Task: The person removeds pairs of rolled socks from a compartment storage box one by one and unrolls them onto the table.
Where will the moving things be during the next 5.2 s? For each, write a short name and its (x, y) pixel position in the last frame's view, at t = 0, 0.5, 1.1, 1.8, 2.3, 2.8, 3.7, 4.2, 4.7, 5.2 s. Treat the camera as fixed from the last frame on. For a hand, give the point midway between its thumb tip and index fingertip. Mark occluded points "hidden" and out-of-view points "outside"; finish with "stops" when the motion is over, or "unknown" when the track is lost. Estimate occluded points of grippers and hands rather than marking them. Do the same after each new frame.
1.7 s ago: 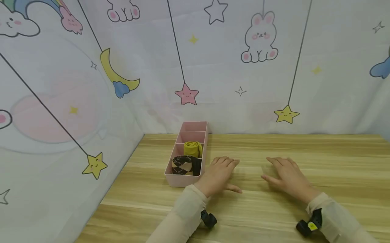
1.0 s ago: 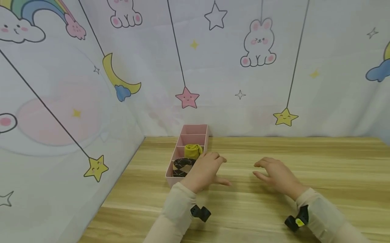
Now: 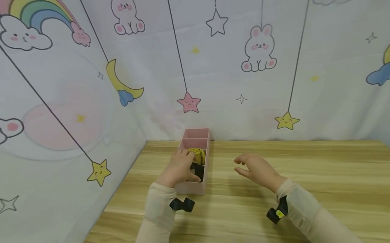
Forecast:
brown argyle sock: (197, 170) (197, 170) (197, 170) (187, 169) (185, 169) (185, 166) (196, 158) (206, 157) (219, 164) (226, 176)
left hand: (194, 170) (184, 169) (177, 173) (177, 175) (177, 173) (175, 176) (182, 169) (189, 166) (196, 167) (203, 170)
right hand: (231, 165) (221, 164) (196, 162) (186, 169) (185, 170) (186, 162) (198, 152) (209, 151) (222, 158) (230, 169)

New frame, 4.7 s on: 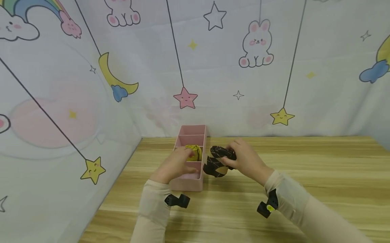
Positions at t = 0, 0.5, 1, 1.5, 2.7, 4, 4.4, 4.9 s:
brown argyle sock: (218, 161) (225, 172) (232, 179) (236, 176) (244, 174) (243, 176) (242, 178) (236, 181)
left hand: (193, 164) (201, 167) (208, 171) (223, 175) (234, 177) (232, 176) (229, 176) (225, 177)
right hand: (220, 155) (227, 166) (234, 172) (238, 167) (240, 165) (240, 172) (239, 175) (237, 180)

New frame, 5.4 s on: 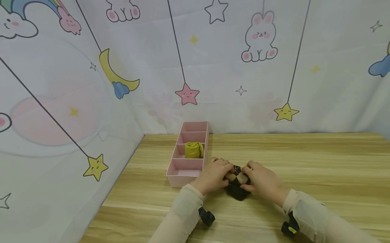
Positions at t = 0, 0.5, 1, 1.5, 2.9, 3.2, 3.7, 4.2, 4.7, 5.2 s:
brown argyle sock: (238, 180) (237, 179) (238, 178) (237, 178) (236, 173) (235, 173) (235, 174) (236, 173) (236, 172) (236, 170)
left hand: (226, 175) (227, 172) (228, 181) (231, 190) unknown
right hand: (238, 180) (238, 175) (238, 172) (239, 167) (236, 158) (234, 158) (235, 160) (237, 155) (237, 150) (237, 147)

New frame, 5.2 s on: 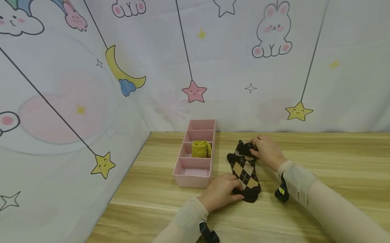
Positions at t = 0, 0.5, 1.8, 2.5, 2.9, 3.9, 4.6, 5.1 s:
right hand: (246, 147) (245, 149) (247, 144) (248, 136) (248, 135) (249, 134) (250, 135) (248, 139)

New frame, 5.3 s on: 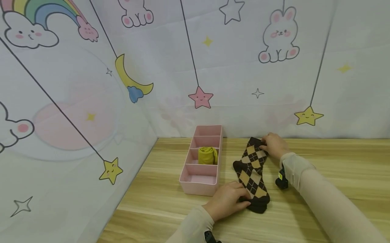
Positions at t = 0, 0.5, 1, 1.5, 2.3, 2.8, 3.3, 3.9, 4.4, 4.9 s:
brown argyle sock: (252, 173) (253, 168) (257, 165) (265, 167) (282, 176) (281, 179) (280, 181) (280, 182) (282, 162) (282, 162)
left hand: (246, 200) (246, 195) (249, 192) (258, 197) (279, 210) (279, 213) (277, 216) (279, 216) (279, 213) (262, 198)
right hand: (256, 145) (257, 141) (262, 137) (266, 137) (280, 144) (277, 147) (275, 149) (275, 147) (275, 143) (268, 140)

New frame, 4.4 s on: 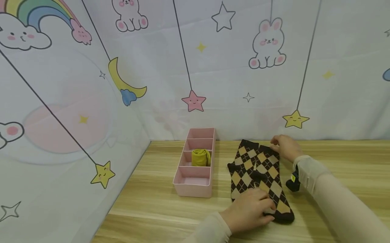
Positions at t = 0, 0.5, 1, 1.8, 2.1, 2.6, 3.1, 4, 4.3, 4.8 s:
rolled yellow socks: (200, 157) (200, 157) (200, 157) (200, 157) (200, 157) (200, 157) (200, 158) (199, 157) (200, 153) (206, 147)
left hand: (269, 212) (253, 198) (228, 186) (198, 173) (191, 172) (183, 174) (183, 174) (185, 174) (186, 174) (199, 165)
right hand: (265, 145) (259, 142) (250, 142) (225, 145) (215, 147) (200, 152) (197, 156) (196, 154) (197, 148) (203, 143)

